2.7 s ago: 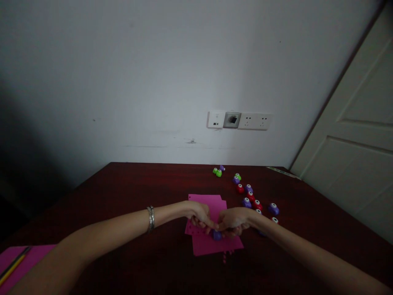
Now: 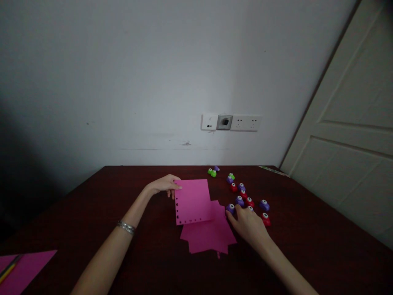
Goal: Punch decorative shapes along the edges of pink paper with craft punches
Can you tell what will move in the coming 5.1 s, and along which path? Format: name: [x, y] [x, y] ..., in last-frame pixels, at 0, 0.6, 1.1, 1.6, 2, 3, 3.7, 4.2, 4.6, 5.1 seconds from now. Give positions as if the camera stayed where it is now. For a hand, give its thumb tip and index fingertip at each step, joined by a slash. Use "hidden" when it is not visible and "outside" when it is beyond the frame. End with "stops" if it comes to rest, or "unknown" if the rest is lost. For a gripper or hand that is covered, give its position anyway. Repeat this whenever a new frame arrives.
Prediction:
pink paper sheet with punched edges: [193, 201] [197, 194] [191, 196] [194, 204] [194, 204] [195, 210] [196, 214] [199, 207] [197, 197] [195, 187]
green craft punch: [214, 174] [214, 174] [214, 174] [214, 174] [212, 171] [212, 172] [224, 163] [229, 196] [235, 199] [237, 199]
left hand: [183, 189]/[184, 189] [183, 180]/[185, 181] [180, 181]/[181, 183] [184, 189]/[185, 191] [184, 190]/[185, 192] [186, 195]/[186, 197] [186, 202]/[189, 200] [186, 194]/[188, 193] [183, 188]/[185, 188] [181, 181]/[182, 182]
right hand: [229, 210]/[236, 215] [231, 215]/[237, 217] [237, 203]/[241, 208] unknown

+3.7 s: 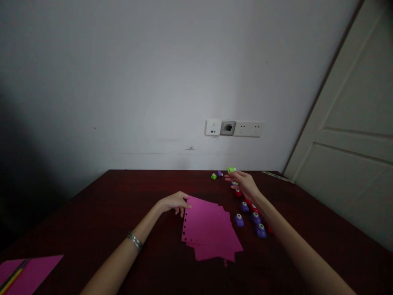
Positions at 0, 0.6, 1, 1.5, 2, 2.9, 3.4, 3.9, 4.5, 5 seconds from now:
pink paper sheet with punched edges: [203, 220] [205, 213] [203, 203] [201, 193] [202, 195] [204, 196] [206, 197] [205, 195] [208, 197] [208, 197]
green craft punch: [232, 170] [238, 204] [244, 207] [246, 207] [242, 213] [236, 216] [234, 216] [235, 214] [231, 217] [231, 217]
left hand: [192, 208]/[195, 206] [192, 199]/[194, 199] [189, 194]/[191, 193] [187, 187]/[187, 188] [188, 188]/[187, 189] [190, 188]/[191, 188] [191, 189]/[191, 189] stops
right hand: [230, 173]/[228, 174] [232, 209]/[230, 205] [236, 213]/[235, 208] [243, 208]/[238, 206] [241, 211]/[236, 212] [237, 216]/[230, 216] [234, 215]/[229, 216] [233, 215]/[230, 215] [229, 217]/[227, 217] [228, 219]/[227, 218]

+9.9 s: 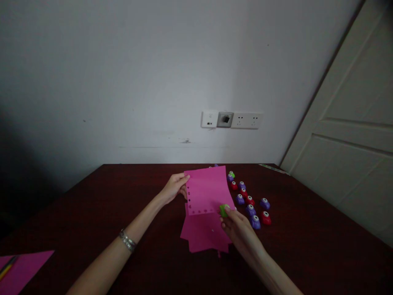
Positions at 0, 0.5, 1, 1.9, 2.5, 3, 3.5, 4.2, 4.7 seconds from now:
left hand: [190, 177]/[191, 182] [190, 177]/[192, 182] [190, 178]/[192, 182] [193, 179]/[198, 179] [197, 186]/[200, 181] [196, 187]/[199, 185] [197, 187]/[200, 186] stops

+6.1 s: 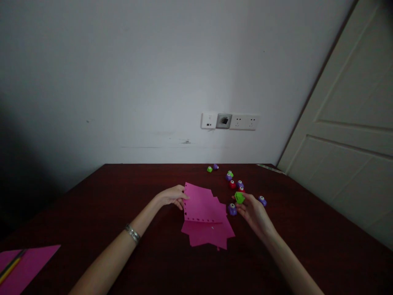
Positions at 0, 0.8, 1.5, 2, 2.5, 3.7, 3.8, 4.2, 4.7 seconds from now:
pink paper sheet with punched edges: [201, 205] [202, 216] stops
green craft punch: [239, 197] [238, 189] [226, 190] stops
green craft punch: [209, 169] [209, 169] [209, 169] [209, 169] [210, 168] [208, 173] [208, 177] [207, 193] [214, 199]
left hand: [190, 200]/[192, 198] [191, 204]/[189, 198] [190, 201]/[187, 194] [191, 179]/[191, 178] [212, 173]/[207, 168] [210, 175]/[207, 175] [209, 180]/[207, 180] [208, 196]/[206, 198] [214, 203]/[211, 203]
right hand: [241, 195]/[239, 195] [236, 190]/[237, 188] [224, 190]/[229, 189] [236, 211]/[231, 210] [236, 219]/[230, 217] [232, 216]/[226, 215] [230, 213]/[224, 213] [215, 195]/[212, 202] [216, 199]/[214, 206]

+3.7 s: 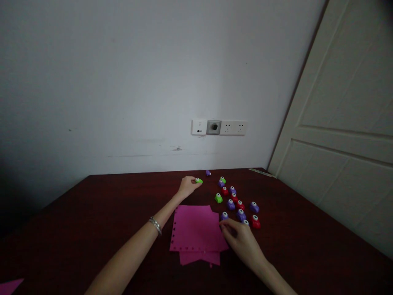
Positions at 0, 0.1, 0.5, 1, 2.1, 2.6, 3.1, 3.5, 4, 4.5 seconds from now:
pink paper sheet with punched edges: [193, 228] [193, 228] [193, 228] [193, 228] [192, 229] [193, 228] [193, 228] [190, 226] [185, 194] [188, 196]
green craft punch: [199, 181] [198, 186] [197, 204] [203, 211] [205, 211] [204, 212] [205, 212] [204, 214] [215, 208] [225, 207]
left hand: [201, 183]/[199, 184] [200, 189]/[198, 189] [199, 206]/[197, 209] [205, 214]/[202, 214] [179, 206]/[180, 205] [181, 212]/[181, 213] [182, 209]/[181, 211] [182, 211]/[177, 215] [171, 188]/[168, 193] [173, 189]/[169, 193]
right hand: [224, 227]/[218, 227] [221, 225]/[216, 224] [206, 205]/[203, 213] [206, 210]/[204, 217] [205, 212]/[204, 216] [205, 214]/[204, 216] [204, 215]/[203, 216] [204, 216]/[205, 216] [215, 214]/[215, 207] [227, 205]/[225, 209]

